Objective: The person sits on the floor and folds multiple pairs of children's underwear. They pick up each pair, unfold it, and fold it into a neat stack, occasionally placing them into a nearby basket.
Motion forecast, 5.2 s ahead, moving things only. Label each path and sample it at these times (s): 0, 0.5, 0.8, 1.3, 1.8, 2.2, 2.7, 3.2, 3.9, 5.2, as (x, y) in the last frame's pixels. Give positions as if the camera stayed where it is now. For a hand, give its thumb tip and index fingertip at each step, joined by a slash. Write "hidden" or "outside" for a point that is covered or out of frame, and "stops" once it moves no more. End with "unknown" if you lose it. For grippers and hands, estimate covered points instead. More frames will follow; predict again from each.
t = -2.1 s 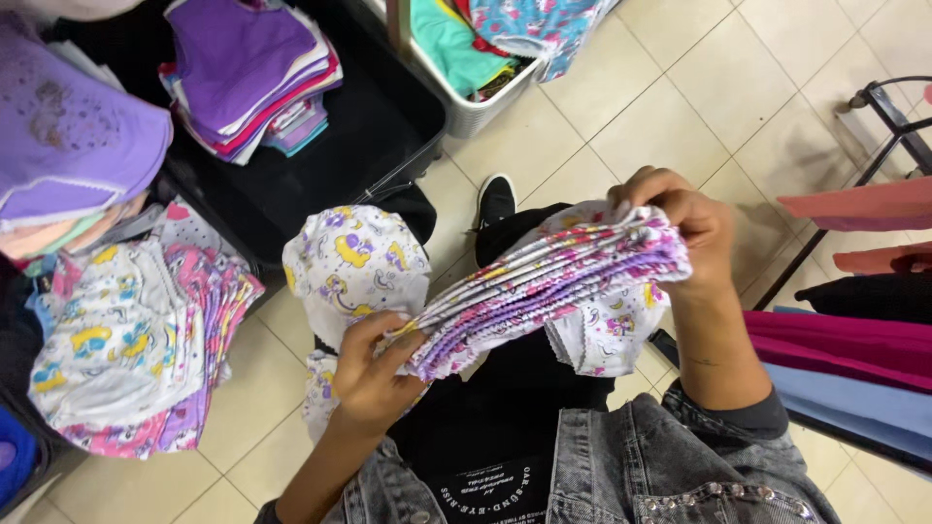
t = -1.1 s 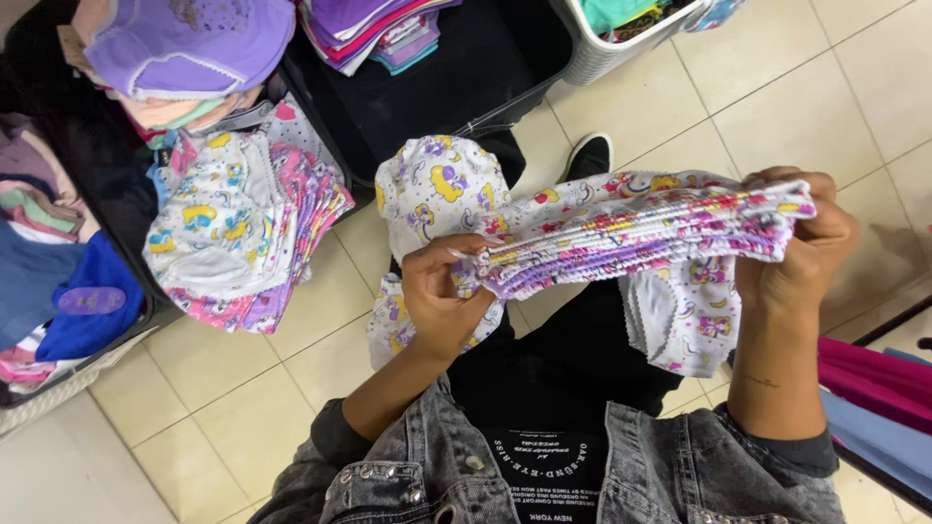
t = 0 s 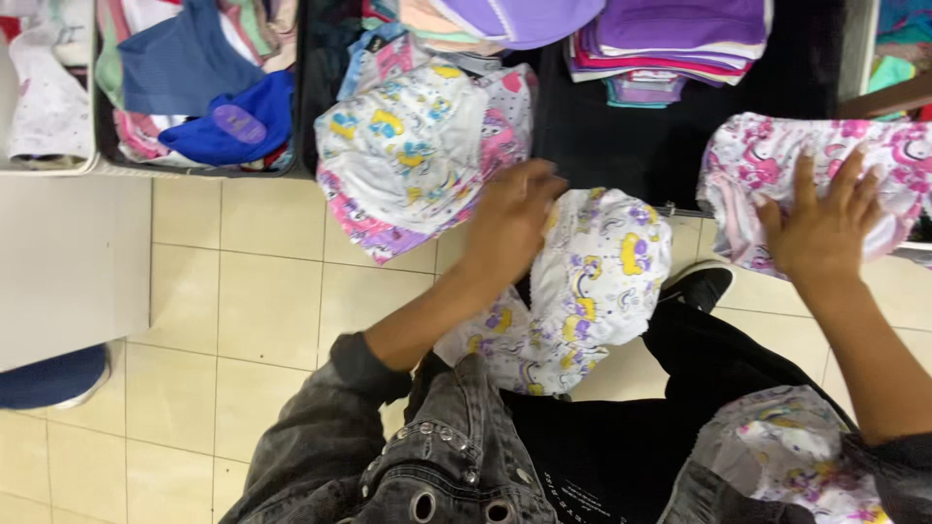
stack of pink and purple printed underwear: (815, 186) (808, 239) stops
white underwear with purple unicorns: (517, 346) (517, 346) (509, 353) (542, 380) (608, 287) (642, 307) (668, 396) (692, 426) (594, 419) (588, 333)
white underwear with purple unicorns: (604, 262) (604, 262) (604, 262) (604, 262) (640, 241) (677, 219) (673, 306) (696, 325) hidden hidden
left hand: (544, 211)/(557, 180) (427, 182)/(437, 178) (476, 238)/(486, 227) (497, 334)/(506, 313) (636, 208)/(632, 192) (600, 239)/(611, 209) (566, 319)/(553, 295) (581, 328)/(556, 303) (524, 305)/(480, 287) (443, 176)/(449, 177)
right hand: (759, 205)/(806, 150) (673, 289)/(685, 251) (572, 367)/(576, 344) (612, 400)/(622, 390) (675, 244)/(664, 237) (731, 307)/(744, 302) (760, 421)/(788, 419) (786, 420)/(824, 430) (709, 401)/(725, 412) (645, 352)/(665, 337)

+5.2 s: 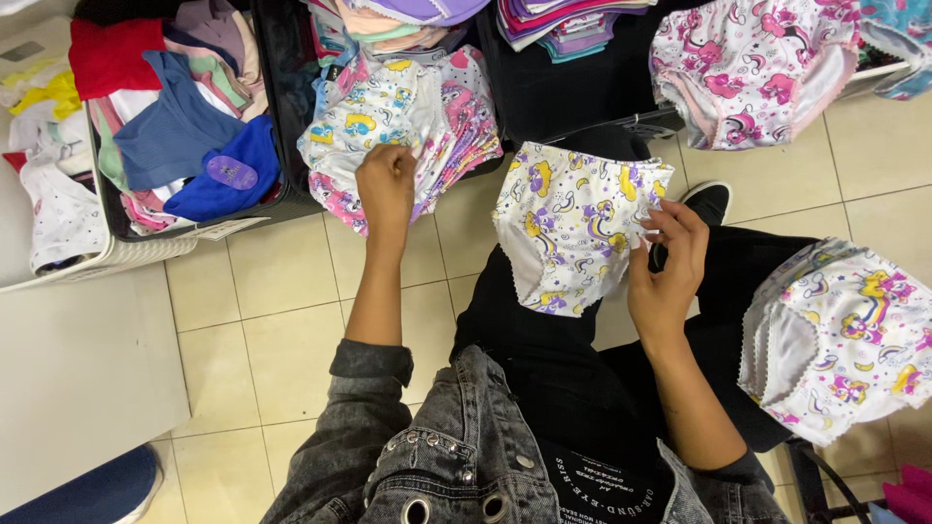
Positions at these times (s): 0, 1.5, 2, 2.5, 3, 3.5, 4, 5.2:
white underwear with purple unicorns: (578, 226) (572, 187) stops
white underwear with blue unicorns: (371, 119) (592, 267) (640, 291) (691, 324) (688, 332) (651, 344) (566, 238) (569, 245)
left hand: (414, 147)/(419, 146) (545, 237)/(563, 225) (547, 330)/(593, 283) (563, 352)/(588, 361) (555, 357)/(560, 365) (528, 336)/(515, 312) (521, 191)/(520, 178) (518, 169)/(512, 163)
right hand: (644, 243)/(654, 217) (651, 222)/(641, 232) (699, 333)/(689, 298) (769, 359)/(796, 329) (772, 376)/(791, 309) (766, 393)/(770, 373) (662, 212)/(676, 184) (659, 190)/(667, 187)

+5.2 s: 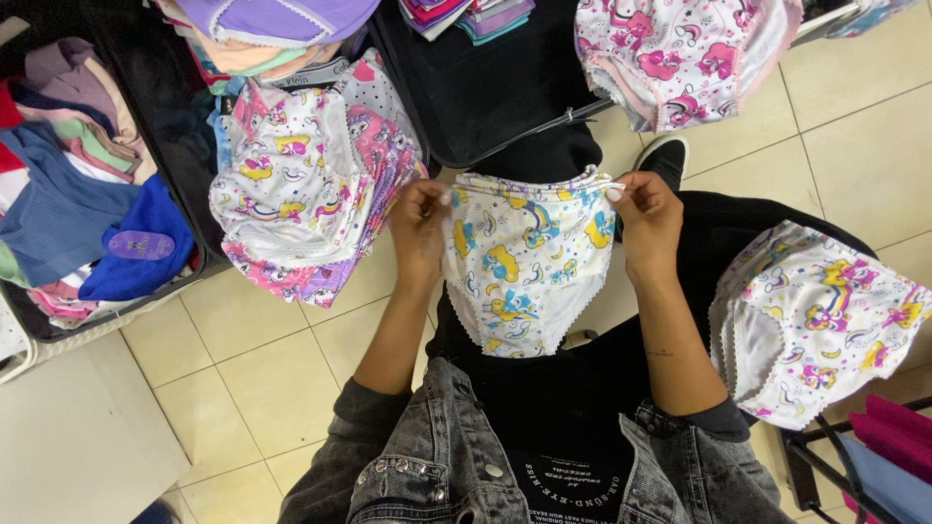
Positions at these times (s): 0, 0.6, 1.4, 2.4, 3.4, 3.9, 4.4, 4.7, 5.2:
white underwear with blue unicorns: (524, 262) (524, 269) (512, 266) (714, 479) (690, 423) (703, 426) (728, 409) (728, 451) (728, 451)
stack of white unicorn underwear: (818, 320) (818, 320) (818, 320) (818, 320) (828, 298) (854, 298) stops
left hand: (453, 198)/(445, 191) (445, 210)/(437, 218) (434, 217)/(419, 226) (663, 427)/(684, 419) (740, 251)/(697, 223) (684, 364)/(688, 345) (659, 329)/(665, 309) (492, 312)/(491, 295) (340, 215)/(338, 210)
right hand: (607, 191)/(616, 186) (600, 196)/(622, 191) (601, 198)/(620, 197) outside (925, 345)/(873, 318) (754, 429)/(774, 422) (760, 407)/(852, 416) (711, 450)/(826, 473) (454, 336)/(438, 321)

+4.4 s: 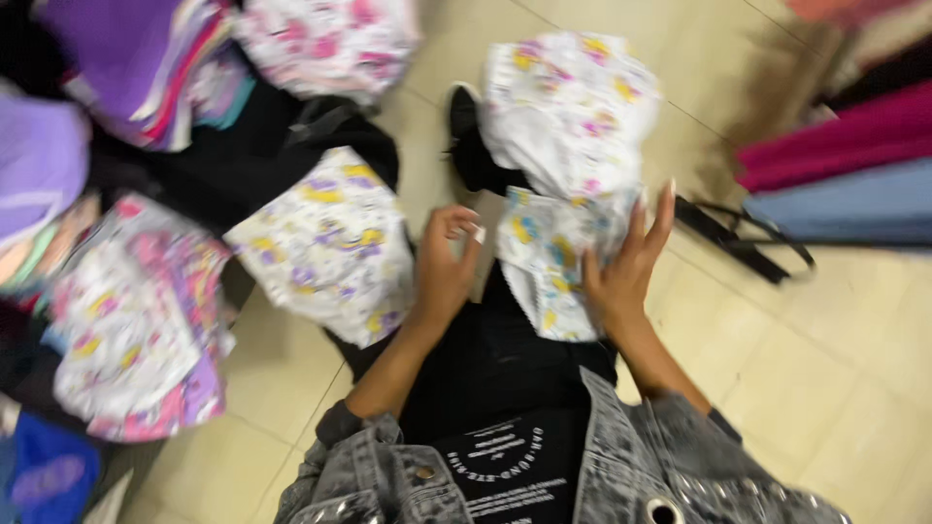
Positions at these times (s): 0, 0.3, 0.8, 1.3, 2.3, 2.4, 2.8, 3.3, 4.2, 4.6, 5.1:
white underwear with blue unicorns: (561, 262) (522, 291) stops
white underwear with pink unicorns: (124, 327) (124, 327) (101, 331) (341, 282) (370, 282) (379, 284) (417, 194) (503, 185) (430, 215) (546, 313) (564, 243)
left hand: (477, 239)/(468, 222) (320, 317)/(309, 304) (157, 327)/(155, 325) (353, 354)/(327, 332) (311, 285)/(315, 310) (336, 309)/(331, 329) (297, 327)/(319, 279) (376, 301)/(379, 219) (370, 258)/(390, 247) (426, 323)/(438, 324) (516, 108)/(522, 82)
right hand: (590, 244)/(640, 202) (536, 301)/(583, 255) (282, 356)/(257, 353) (375, 165)/(337, 167) (367, 235)/(381, 239) (398, 228)/(387, 230) (515, 210)/(476, 129) (571, 237)/(564, 165) (521, 278)/(500, 248) (647, 317)/(637, 309) (667, 105)/(666, 72)

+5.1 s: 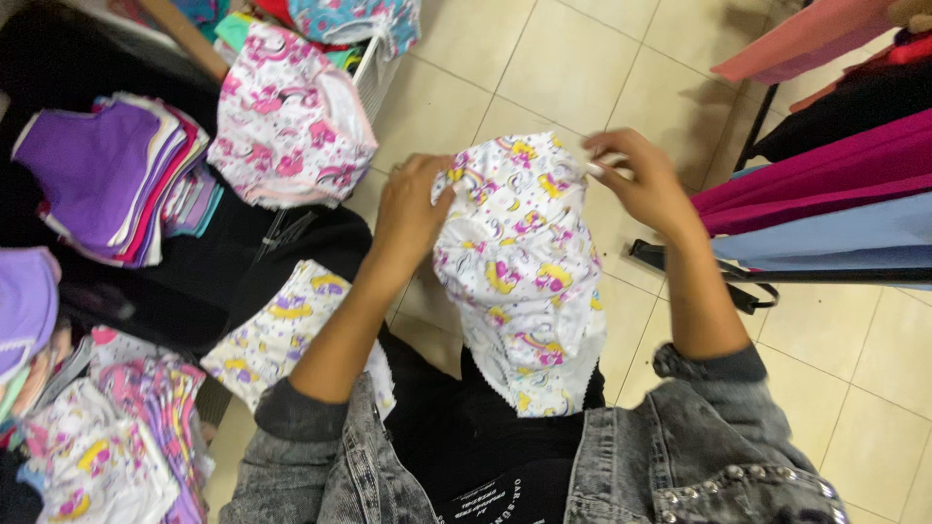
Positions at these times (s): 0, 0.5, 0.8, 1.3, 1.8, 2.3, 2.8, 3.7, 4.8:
white underwear with pink unicorns: (532, 313) (532, 313) (512, 279) (510, 314) (515, 332) outside (152, 458) outside outside
white underwear with pink unicorns: (90, 458) (90, 458) (90, 458) (90, 458) (90, 458) (90, 458) (90, 458) (90, 458) (291, 353)
stack of white unicorn underwear: (513, 189) (491, 192) (467, 210) stops
left hand: (455, 194)/(458, 171) (441, 198)/(442, 169) (478, 279)/(461, 251) (486, 289)/(473, 264) (434, 436)/(401, 446) outside (196, 410)/(170, 382) (165, 427)/(154, 421) (281, 441)/(279, 428)
right hand: (590, 174)/(583, 148) (542, 162)/(532, 138) (547, 199)/(536, 185) (538, 246)/(556, 225) (637, 208)/(635, 187) (451, 291)/(433, 305) (360, 303)/(315, 272) (366, 280)/(361, 250) (368, 242)/(353, 233)

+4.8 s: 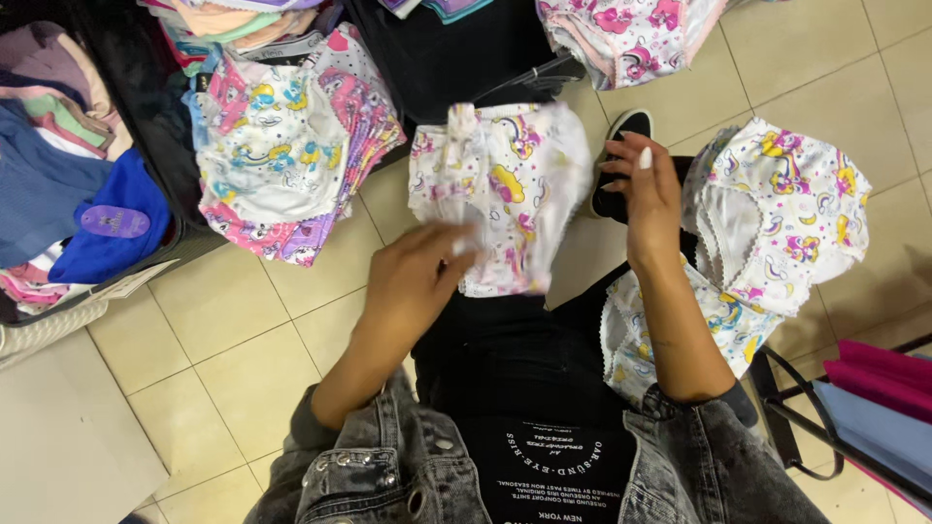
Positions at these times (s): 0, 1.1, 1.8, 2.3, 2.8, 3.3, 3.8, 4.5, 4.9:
white underwear with pink unicorns: (517, 196) (514, 215) (582, 183) (542, 285) (497, 219) (489, 209) (490, 193) stops
left hand: (471, 259)/(474, 248) (510, 210)/(473, 213) (418, 251)/(472, 206) (448, 343)/(450, 317) (421, 191)/(425, 185) (409, 180)/(420, 183) (397, 183)/(419, 145) (506, 303)/(501, 271) (496, 294)/(508, 288)
right hand: (650, 158)/(630, 139) (545, 155)/(551, 148) (712, 223)/(709, 196) (689, 306)/(680, 310) (581, 185)/(580, 160) (579, 175)/(570, 167) (577, 174)/(570, 136) (566, 187)/(560, 136) (570, 187)/(562, 138)

